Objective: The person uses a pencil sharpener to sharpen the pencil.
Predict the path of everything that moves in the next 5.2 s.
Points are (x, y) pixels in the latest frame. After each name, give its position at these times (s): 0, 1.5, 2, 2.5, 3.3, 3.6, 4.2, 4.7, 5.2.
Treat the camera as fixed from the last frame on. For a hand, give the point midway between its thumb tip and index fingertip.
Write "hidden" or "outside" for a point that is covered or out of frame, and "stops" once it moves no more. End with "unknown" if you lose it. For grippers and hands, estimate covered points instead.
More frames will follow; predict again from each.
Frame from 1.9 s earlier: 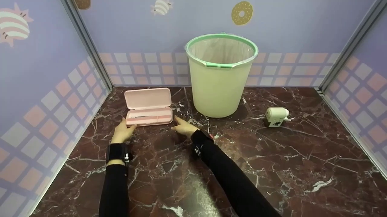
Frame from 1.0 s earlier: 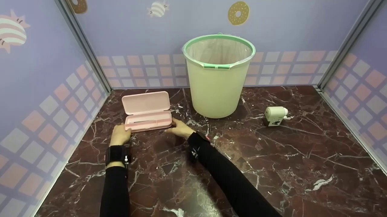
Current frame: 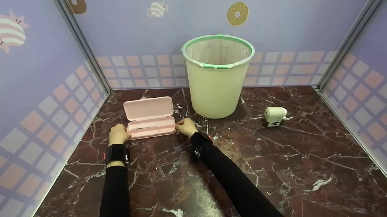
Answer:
pink pencil case: (150, 119) (178, 129) (188, 133) (191, 134) stops
pencil: (145, 128) (145, 128) (145, 128) (145, 128) (145, 128) (186, 144) (185, 144) (186, 141) (186, 139)
left hand: (127, 133) (151, 139) (160, 143) (162, 145) (180, 139) (181, 141) (179, 143) (178, 140) (179, 138)

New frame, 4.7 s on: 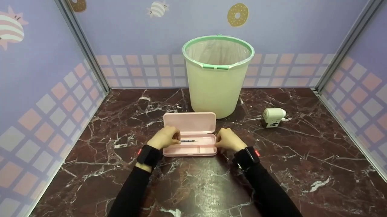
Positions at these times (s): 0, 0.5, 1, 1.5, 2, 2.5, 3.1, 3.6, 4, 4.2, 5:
pencil: (185, 141) (184, 139) (184, 139) (184, 138) (184, 138) (184, 138) (184, 139) (185, 140) (185, 139) (187, 140) (196, 137)
pale green hand-crank pencil sharpener: (273, 118) (273, 118) (273, 118) (273, 117) (273, 117) (272, 119) (263, 127) (250, 134) (243, 138) (240, 139) (231, 140)
left hand: (177, 140) (178, 138) (178, 138) (177, 137) (178, 138) (177, 137) (177, 137) (177, 138) (177, 138) (178, 138) (190, 135)
right hand: (214, 144) (219, 137) (245, 114) (266, 111) (269, 112) (267, 114) (259, 121) (246, 130) (239, 135) (236, 136) (228, 137)

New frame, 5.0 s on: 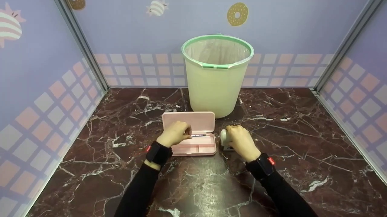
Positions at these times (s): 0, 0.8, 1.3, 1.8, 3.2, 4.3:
pencil: (195, 136) (206, 137) (209, 136) (212, 136) (212, 136) (208, 134)
left hand: (189, 135) (200, 136) (204, 135) (207, 135) (216, 134) (231, 135)
right hand: (227, 137) (225, 136) (225, 136) (225, 136) (224, 136) (241, 139)

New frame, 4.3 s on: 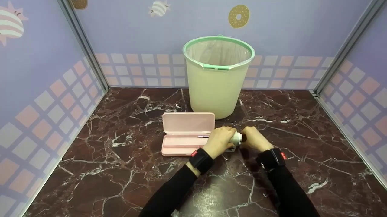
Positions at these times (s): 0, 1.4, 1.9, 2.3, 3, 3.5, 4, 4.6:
right hand: (241, 140) (243, 142) (243, 136) (243, 132) (243, 124) (238, 125) (239, 134) (240, 147)

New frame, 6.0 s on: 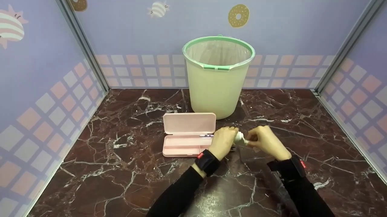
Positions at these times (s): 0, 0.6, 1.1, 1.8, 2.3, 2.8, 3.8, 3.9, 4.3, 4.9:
right hand: (244, 140) (245, 133) (243, 130) (242, 123) (241, 121) (241, 121) (241, 141) (241, 143) (244, 146) (245, 135)

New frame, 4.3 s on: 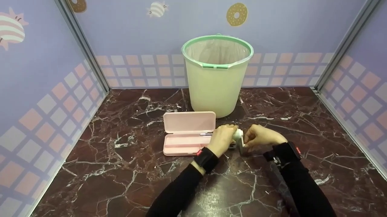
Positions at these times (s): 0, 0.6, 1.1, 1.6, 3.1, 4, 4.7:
right hand: (244, 144) (245, 133) (244, 125) (242, 119) (241, 140) (246, 137) (244, 122)

